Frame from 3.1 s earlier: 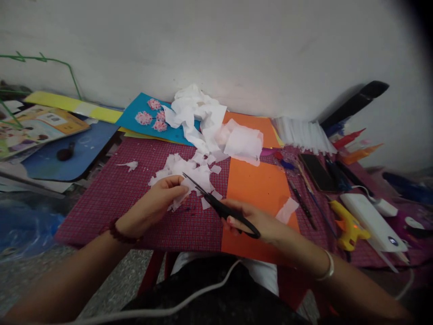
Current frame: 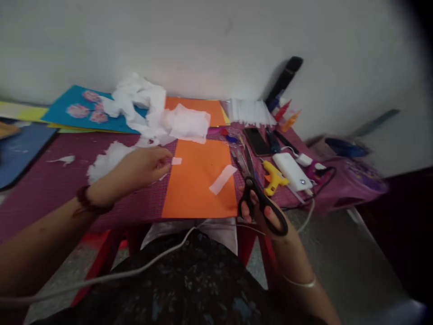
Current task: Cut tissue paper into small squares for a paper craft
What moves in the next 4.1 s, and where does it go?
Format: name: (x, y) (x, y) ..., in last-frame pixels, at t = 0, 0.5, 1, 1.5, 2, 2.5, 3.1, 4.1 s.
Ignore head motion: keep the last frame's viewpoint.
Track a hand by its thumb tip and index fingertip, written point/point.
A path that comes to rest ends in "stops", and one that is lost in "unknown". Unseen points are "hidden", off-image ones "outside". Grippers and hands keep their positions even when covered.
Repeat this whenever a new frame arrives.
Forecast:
black-handled scissors: hidden (271, 184) (199, 198) (162, 184) (160, 178) (159, 178) (151, 176) (147, 176)
white tissue strip: (223, 179) (226, 178) (141, 172) (119, 177) (115, 183) (105, 171) (107, 172) (106, 166)
left hand: (168, 164)/(171, 157) (230, 171)/(225, 171) (149, 174)/(154, 160) (130, 176)/(138, 166) (124, 175)/(129, 171) (115, 165)/(113, 170) (118, 170)/(118, 173) (117, 165)/(114, 170)

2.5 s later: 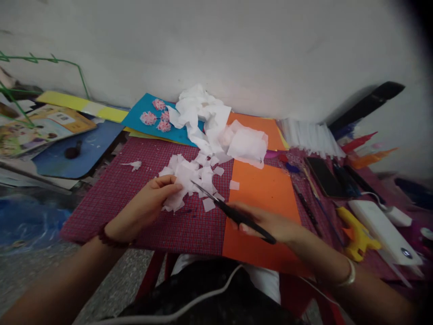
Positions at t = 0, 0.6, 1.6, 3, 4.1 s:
black-handled scissors: (229, 211) (219, 206) (218, 207) (213, 209) (237, 191)
left hand: (185, 187)/(178, 190) (188, 193)/(183, 194) (189, 189)/(182, 192) (177, 187)/(170, 190) (180, 170)/(180, 162)
right hand: (238, 228)/(220, 211) (225, 221)/(214, 212) (224, 224)/(213, 212) (222, 228)/(210, 216) (250, 204)/(232, 204)

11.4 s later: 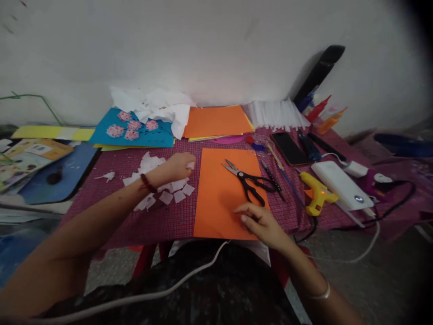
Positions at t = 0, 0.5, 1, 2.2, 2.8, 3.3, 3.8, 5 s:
left hand: (187, 169)/(188, 171) (144, 162)/(147, 154) (131, 166)/(140, 158) (152, 180)/(155, 182) (165, 176)/(166, 180) (160, 194)/(161, 192) unknown

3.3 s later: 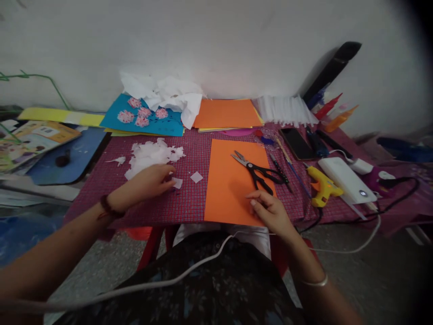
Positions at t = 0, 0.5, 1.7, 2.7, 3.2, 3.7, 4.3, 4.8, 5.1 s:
black-handled scissors: (254, 170) (254, 170) (254, 170) (255, 169) (252, 173) (274, 173) (298, 126) (262, 108) (258, 108)
right hand: (250, 200)/(246, 200) (250, 200)/(246, 199) (249, 200)/(244, 199) (260, 187)/(255, 177) (261, 184)/(258, 172) (284, 190)/(281, 175) (301, 133)/(299, 130) (263, 111)/(264, 108) (268, 108)/(265, 104)

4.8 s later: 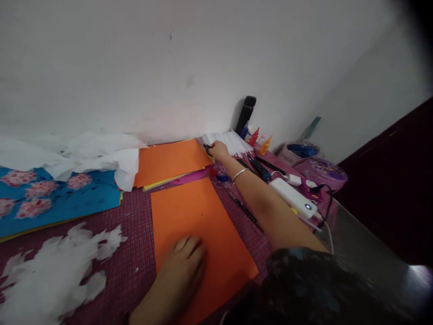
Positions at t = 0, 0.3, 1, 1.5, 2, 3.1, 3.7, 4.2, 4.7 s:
white tissue sheet: hidden hidden hidden hidden hidden hidden (117, 138) (128, 160) (150, 203)
left hand: (199, 257)/(206, 252) (199, 259)/(207, 251) (198, 256)/(202, 244) (197, 256)/(201, 244) (198, 258)/(203, 245) (130, 193)/(128, 199) (107, 121)/(95, 127) unknown
right hand: (210, 152)/(210, 149) (213, 149)/(209, 146) (229, 215)/(226, 213) (247, 205)/(248, 207) (243, 210)/(248, 210) (188, 225)/(187, 224) (187, 225)/(187, 226) (188, 227)/(186, 225) (193, 193)/(181, 190)

